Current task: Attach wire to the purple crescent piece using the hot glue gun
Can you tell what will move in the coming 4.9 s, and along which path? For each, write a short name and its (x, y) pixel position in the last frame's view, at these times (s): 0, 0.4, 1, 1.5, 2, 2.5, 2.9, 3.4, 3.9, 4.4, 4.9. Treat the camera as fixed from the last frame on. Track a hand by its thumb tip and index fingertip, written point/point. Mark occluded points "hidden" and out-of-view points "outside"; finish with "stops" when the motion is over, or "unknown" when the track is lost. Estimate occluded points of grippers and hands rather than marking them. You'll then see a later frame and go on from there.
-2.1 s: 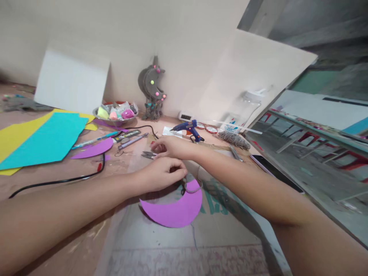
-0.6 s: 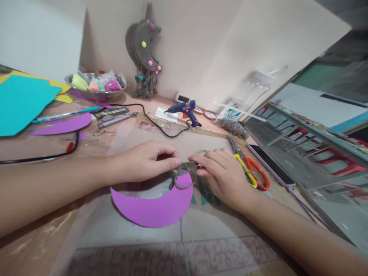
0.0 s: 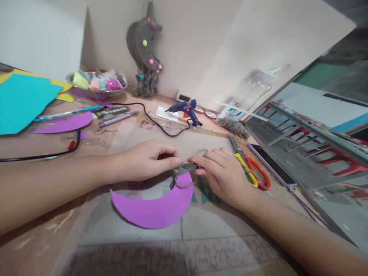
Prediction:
small pink-handled thread snips: (194, 166) (194, 165) (196, 163) (194, 166) (204, 168) (202, 171) (204, 170) (203, 171) (204, 173) (203, 172) (198, 167)
right hand: (195, 169)/(190, 162) (195, 169)/(190, 161) (198, 169)/(192, 159) (195, 170)/(191, 163) (189, 172)/(192, 177) (186, 173)/(187, 179) (187, 170)/(189, 177) (187, 171)/(188, 176) (187, 174)/(190, 180) (186, 173)/(189, 178) (199, 174)/(192, 167)

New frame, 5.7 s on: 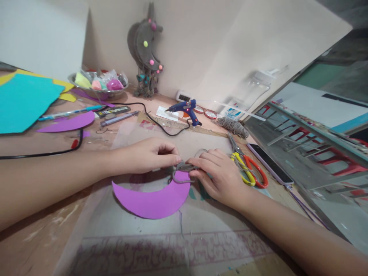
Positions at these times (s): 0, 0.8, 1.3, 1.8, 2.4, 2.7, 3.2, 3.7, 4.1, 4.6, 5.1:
purple foam crescent with yarn-wrapped tip: (158, 205) (161, 203) (165, 203) (166, 200) (164, 202) (163, 202) (160, 201) (157, 200) stops
small pink-handled thread snips: (191, 166) (204, 163) (203, 167) (204, 166) (204, 167) (203, 168) (202, 171) (194, 161) stops
right hand: (191, 172)/(187, 164) (194, 169)/(193, 160) (188, 171)/(191, 176) (190, 167)/(192, 172) (190, 169)/(190, 173) (188, 171)/(188, 174) (187, 173)/(189, 177) (197, 166)/(188, 153) (195, 166)/(187, 155) stops

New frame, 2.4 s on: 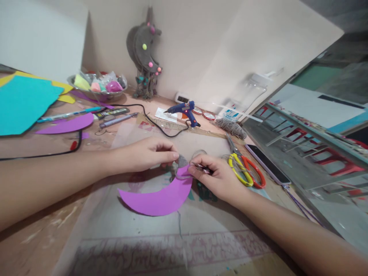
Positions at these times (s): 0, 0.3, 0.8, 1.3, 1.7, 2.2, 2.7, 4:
purple foam crescent with yarn-wrapped tip: (163, 203) (161, 203) (159, 201) (156, 201) stops
grey yarn strand: (185, 178) (183, 178) (182, 180) (182, 182) stops
small pink-handled thread snips: (202, 168) (201, 169) (200, 172) (192, 162) (191, 163) stops
right hand: (188, 170)/(189, 174) (186, 172)/(187, 174) (186, 174)/(187, 177) (195, 167)/(186, 154) (193, 167)/(185, 156) (192, 168)/(185, 157) (192, 168)/(185, 158) (191, 170)/(185, 160)

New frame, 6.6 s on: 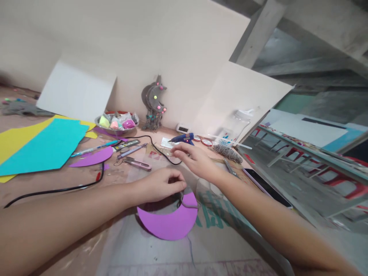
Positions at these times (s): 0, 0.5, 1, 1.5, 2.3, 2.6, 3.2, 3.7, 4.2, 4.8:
purple foam crescent with yarn-wrapped tip: (171, 228) (171, 226) (171, 228) (175, 211) stops
grey yarn strand: (190, 206) (191, 206) (190, 209) (188, 187) stops
blue hot glue gun: (185, 139) (185, 139) (185, 140) (218, 148) (216, 189) stops
left hand: (185, 185)/(182, 191) (187, 184)/(181, 191) (186, 187)/(183, 193) (181, 171)/(177, 178) stops
right hand: (175, 152)/(172, 154) (192, 147)/(194, 142) (183, 148)/(185, 147) (209, 156)/(205, 158) (205, 195)/(210, 198) stops

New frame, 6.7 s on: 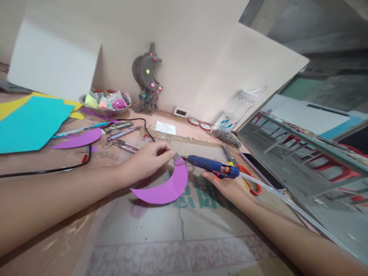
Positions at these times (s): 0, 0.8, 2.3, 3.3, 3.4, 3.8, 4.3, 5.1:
purple foam crescent with yarn-wrapped tip: (168, 192) (168, 191) (170, 192) (168, 191) (168, 191) (167, 197) (168, 200) (168, 209)
grey yarn strand: (181, 165) (182, 170) (184, 158) (185, 165) (185, 164) (185, 163) (185, 164) (186, 168)
blue hot glue gun: (212, 166) (223, 132) (183, 121) stops
left hand: (175, 152)/(169, 161) (176, 153)/(171, 162) (178, 154)/(173, 162) (175, 153)/(171, 161) (175, 154)/(171, 161) (177, 157)/(173, 165) (177, 160)/(174, 167) (179, 166)/(175, 172)
right hand: (202, 171)/(203, 172) (219, 136)/(214, 147) (186, 158)/(179, 148) (194, 163)/(199, 177) (192, 161)/(198, 174) (190, 159)/(196, 172) (189, 159)/(196, 171) (189, 160)/(193, 170)

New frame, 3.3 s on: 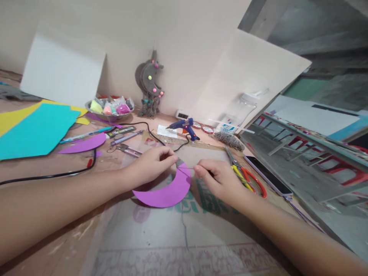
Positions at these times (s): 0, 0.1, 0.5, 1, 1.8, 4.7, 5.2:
purple foam crescent with yarn-wrapped tip: (170, 195) (170, 196) (170, 201) (170, 204) (170, 214) (175, 198) (175, 206)
left hand: (177, 158)/(173, 165) (177, 158)/(173, 165) (179, 162)/(176, 169) (179, 164)/(176, 172) (181, 170)/(177, 176) (179, 162)/(176, 168) (178, 167)/(182, 166)
right hand: (196, 167)/(202, 181) (194, 165)/(200, 179) (192, 163)/(199, 176) (191, 163)/(198, 175) (191, 164)/(196, 174) unknown

